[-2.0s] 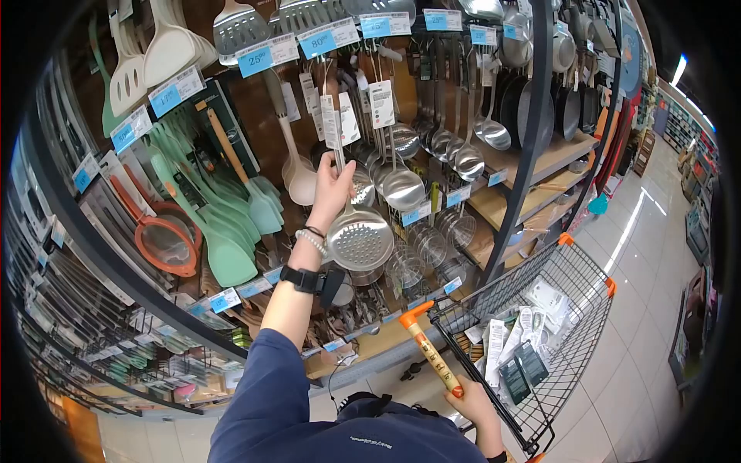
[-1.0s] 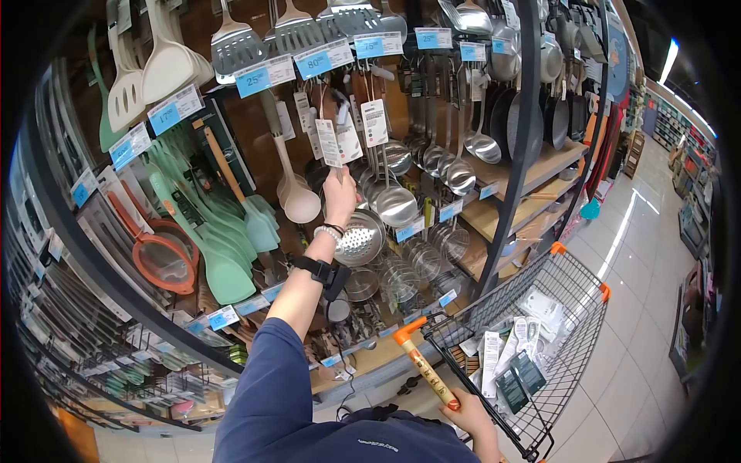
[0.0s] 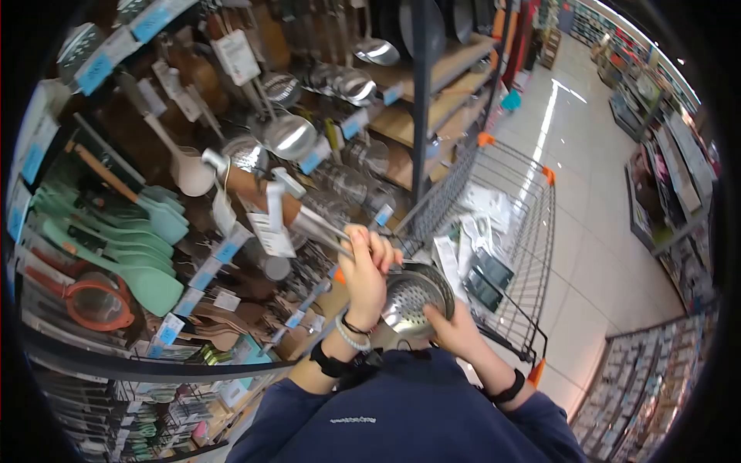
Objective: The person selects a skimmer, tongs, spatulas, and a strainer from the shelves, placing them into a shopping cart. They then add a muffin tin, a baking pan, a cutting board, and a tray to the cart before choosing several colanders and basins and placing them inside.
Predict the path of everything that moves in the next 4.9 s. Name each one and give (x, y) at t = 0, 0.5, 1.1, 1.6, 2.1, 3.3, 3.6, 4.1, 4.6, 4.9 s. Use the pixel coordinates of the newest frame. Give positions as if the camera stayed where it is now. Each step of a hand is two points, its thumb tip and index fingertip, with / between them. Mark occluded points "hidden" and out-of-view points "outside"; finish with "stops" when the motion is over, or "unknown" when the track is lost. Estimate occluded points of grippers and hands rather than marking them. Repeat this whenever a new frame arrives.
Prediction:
wire shopping cart with orange corners: (477, 255) (477, 255) (477, 255) (477, 255) (494, 229) (472, 204) (474, 202) (483, 193) stops
bunch of perforated steel skimmers: (347, 247) (482, 229) (507, 257) (508, 245) stops
bunch of wire spider strainers: (318, 204) (318, 204) (318, 204) (318, 204) (318, 204) (326, 211) (323, 222) (363, 238) (395, 225) (429, 176)
left hand: (355, 227)/(370, 243) (419, 259)/(413, 238) (421, 285)/(417, 281) (424, 274)/(422, 273) (440, 251)/(440, 251) (328, 193)/(333, 209) (323, 205)/(323, 221) (363, 233)/(363, 228) (421, 213)/(415, 215) (454, 182)/(458, 164)
right hand: (427, 309)/(424, 294) (494, 291)/(481, 285) (513, 278)/(502, 282) (491, 297)/(492, 285) (464, 317)/(471, 312) (473, 261)/(478, 253) (475, 259)/(480, 251) (480, 224)/(474, 201) (467, 222)/(453, 208) (487, 197)/(484, 187)

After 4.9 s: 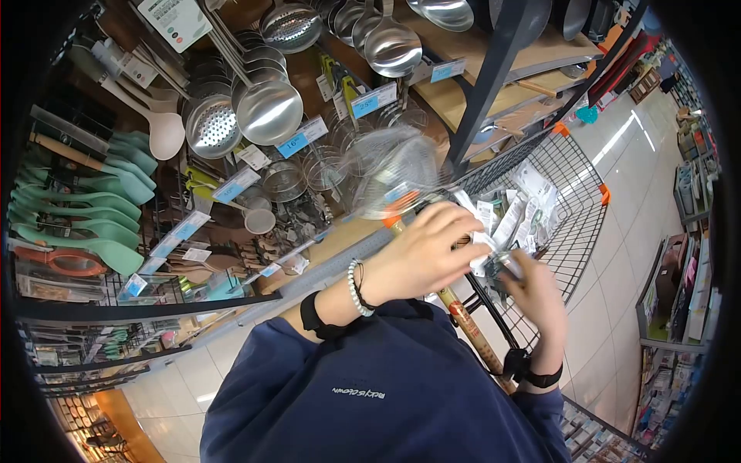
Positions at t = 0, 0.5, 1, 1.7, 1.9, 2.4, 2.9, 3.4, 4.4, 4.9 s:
wire shopping cart with orange corners: (518, 237) (518, 237) (518, 237) (508, 202) (504, 200) (500, 192) (497, 197) (499, 201) (522, 212) (530, 223)
bunch of wire spider strainers: (446, 220) (547, 237) (531, 249) hidden hidden hidden hidden hidden hidden hidden
bunch of fine mesh steel strainers: hidden hidden hidden hidden hidden (364, 209) (363, 203) (359, 207) (392, 276) (441, 281)
left hand: (466, 265)/(484, 249) (454, 283)/(443, 275) (466, 271)/(452, 268) (357, 201)/(355, 196) (364, 200)/(363, 202) (362, 233)/(348, 223) (365, 198)/(352, 190) (362, 200)/(357, 199) (384, 272)/(393, 259) (457, 310)/(448, 299)
right hand: (503, 281)/(508, 264) (543, 268)/(552, 264) (545, 263)/(550, 258) (479, 282)/(492, 265) (478, 273)/(493, 262) (483, 270)/(493, 260) (488, 273)/(493, 259) (486, 271)/(490, 256) (483, 283)/(495, 265) (430, 321)/(444, 264)

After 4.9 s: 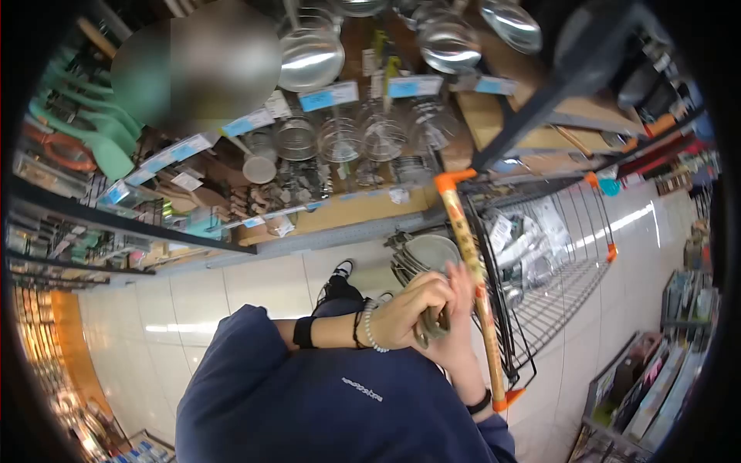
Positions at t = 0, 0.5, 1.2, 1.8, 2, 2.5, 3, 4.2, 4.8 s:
wire shopping cart with orange corners: (533, 260) (533, 260) (533, 260) (533, 260) (533, 260) (526, 268) (516, 258) (485, 259) (491, 261)
bunch of fine mesh steel strainers: (428, 289) (429, 306) (585, 284) (524, 287) (524, 287) hidden hidden hidden hidden
left hand: (441, 326)/(438, 310) (455, 343)/(485, 338) (395, 319)/(408, 306) (376, 313)/(384, 294) (360, 314)/(366, 293) (316, 289)/(315, 276) (296, 257)/(286, 244) (303, 199)/(299, 196) (301, 198)/(301, 199)
right hand: (407, 327)/(443, 272) (420, 329)/(433, 311) (614, 298)/(612, 296) (584, 296)/(594, 304) (581, 310)/(582, 303) (480, 344)/(503, 317) (479, 284)/(492, 287) (479, 296)/(486, 298) (499, 307)/(491, 315)

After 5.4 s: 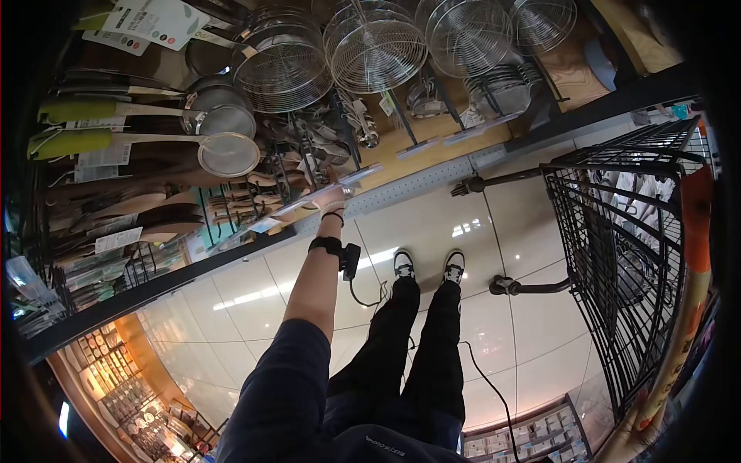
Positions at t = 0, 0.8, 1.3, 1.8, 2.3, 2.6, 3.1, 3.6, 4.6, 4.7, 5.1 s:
steel tongs with round perforated tips: (328, 182) (346, 241) (431, 280) (470, 294) (478, 300) (469, 301) (459, 275) (459, 269) hidden hidden hidden
bunch of steel tongs with white labels: (361, 122) (361, 122) (361, 122) (361, 122) (373, 126) (374, 131) (384, 203) (393, 246) hidden hidden hidden
left hand: (331, 170)/(329, 173) (349, 232)/(356, 236) (444, 268)/(443, 271) (366, 158)/(357, 154) (369, 107)/(359, 103) (368, 113)/(373, 114) (378, 184)/(378, 182) (400, 242)/(401, 240) unknown
right hand: (650, 398)/(660, 384) (447, 338)/(458, 314) (432, 284)/(435, 268) (467, 288)/(469, 284) (475, 304)/(479, 302) (466, 301)/(471, 302) (456, 275)/(460, 272) (452, 271)/(455, 260) unknown

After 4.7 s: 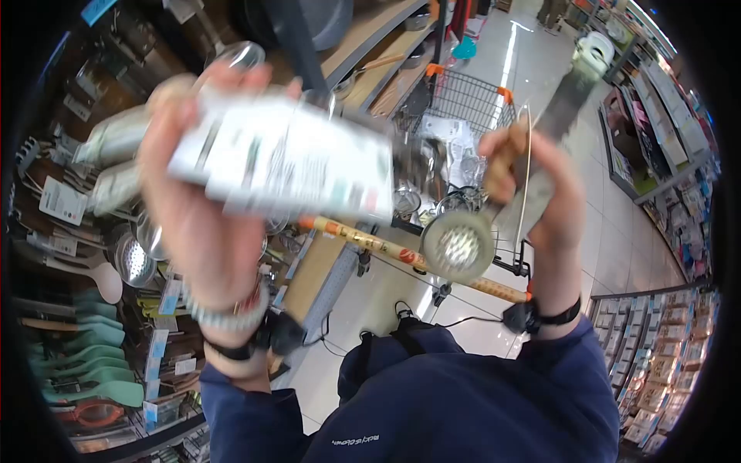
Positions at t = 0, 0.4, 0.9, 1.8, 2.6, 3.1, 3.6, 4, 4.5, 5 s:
wire shopping cart with orange corners: (446, 179) (446, 179) (446, 179) (413, 202) (385, 236) (383, 228) (382, 231) (379, 230) (383, 228) (376, 227)
steel tongs with round perforated tips: (521, 168) (494, 168) (463, 201) hidden hidden hidden hidden hidden hidden hidden
bunch of steel tongs with white labels: (261, 156) (436, 135) (423, 167) hidden hidden hidden hidden hidden hidden hidden
bunch of wooden spatulas: hidden hidden hidden (258, 334) (258, 334) (262, 331) (267, 341) (278, 347) (278, 352) (289, 352)
left hand: (176, 118)/(206, 124) (456, 126)/(446, 126) (434, 149)/(422, 135) (303, 360)/(293, 362) (257, 334)/(255, 344) (247, 326)/(244, 328) (258, 340)/(258, 341) (264, 344)/(265, 347) (264, 346)/(260, 350) (264, 342)/(265, 346)
right hand: (527, 136)/(508, 150) (491, 152)/(490, 150) (470, 176)/(473, 175) (411, 250)/(418, 233) (408, 247)/(418, 241) (409, 247)/(419, 241) (406, 247)/(415, 238) (412, 248)/(420, 237) (423, 249)/(425, 235) (405, 250)/(414, 235)

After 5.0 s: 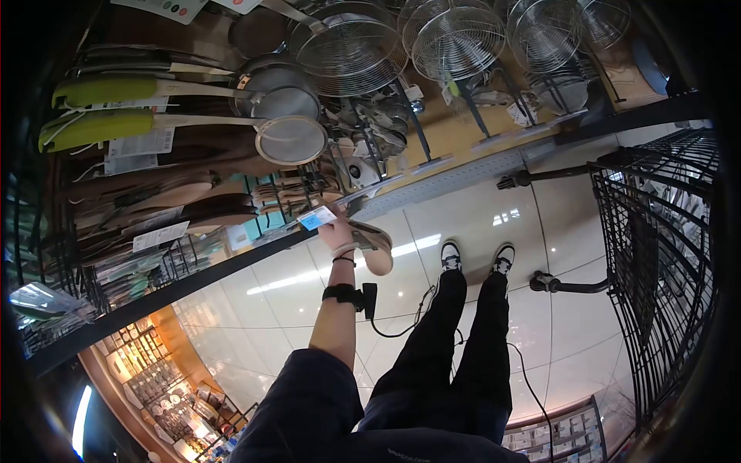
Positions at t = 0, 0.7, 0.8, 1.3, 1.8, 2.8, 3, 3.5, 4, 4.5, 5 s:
wire shopping cart with orange corners: (660, 260) (701, 295) hidden hidden hidden hidden hidden hidden hidden hidden hidden
bunch of wooden spatulas: (362, 237) (381, 328) (386, 345) outside hidden hidden hidden hidden hidden hidden hidden
left hand: (336, 207)/(334, 209) (423, 333)/(420, 319) (435, 358)/(431, 342) unknown

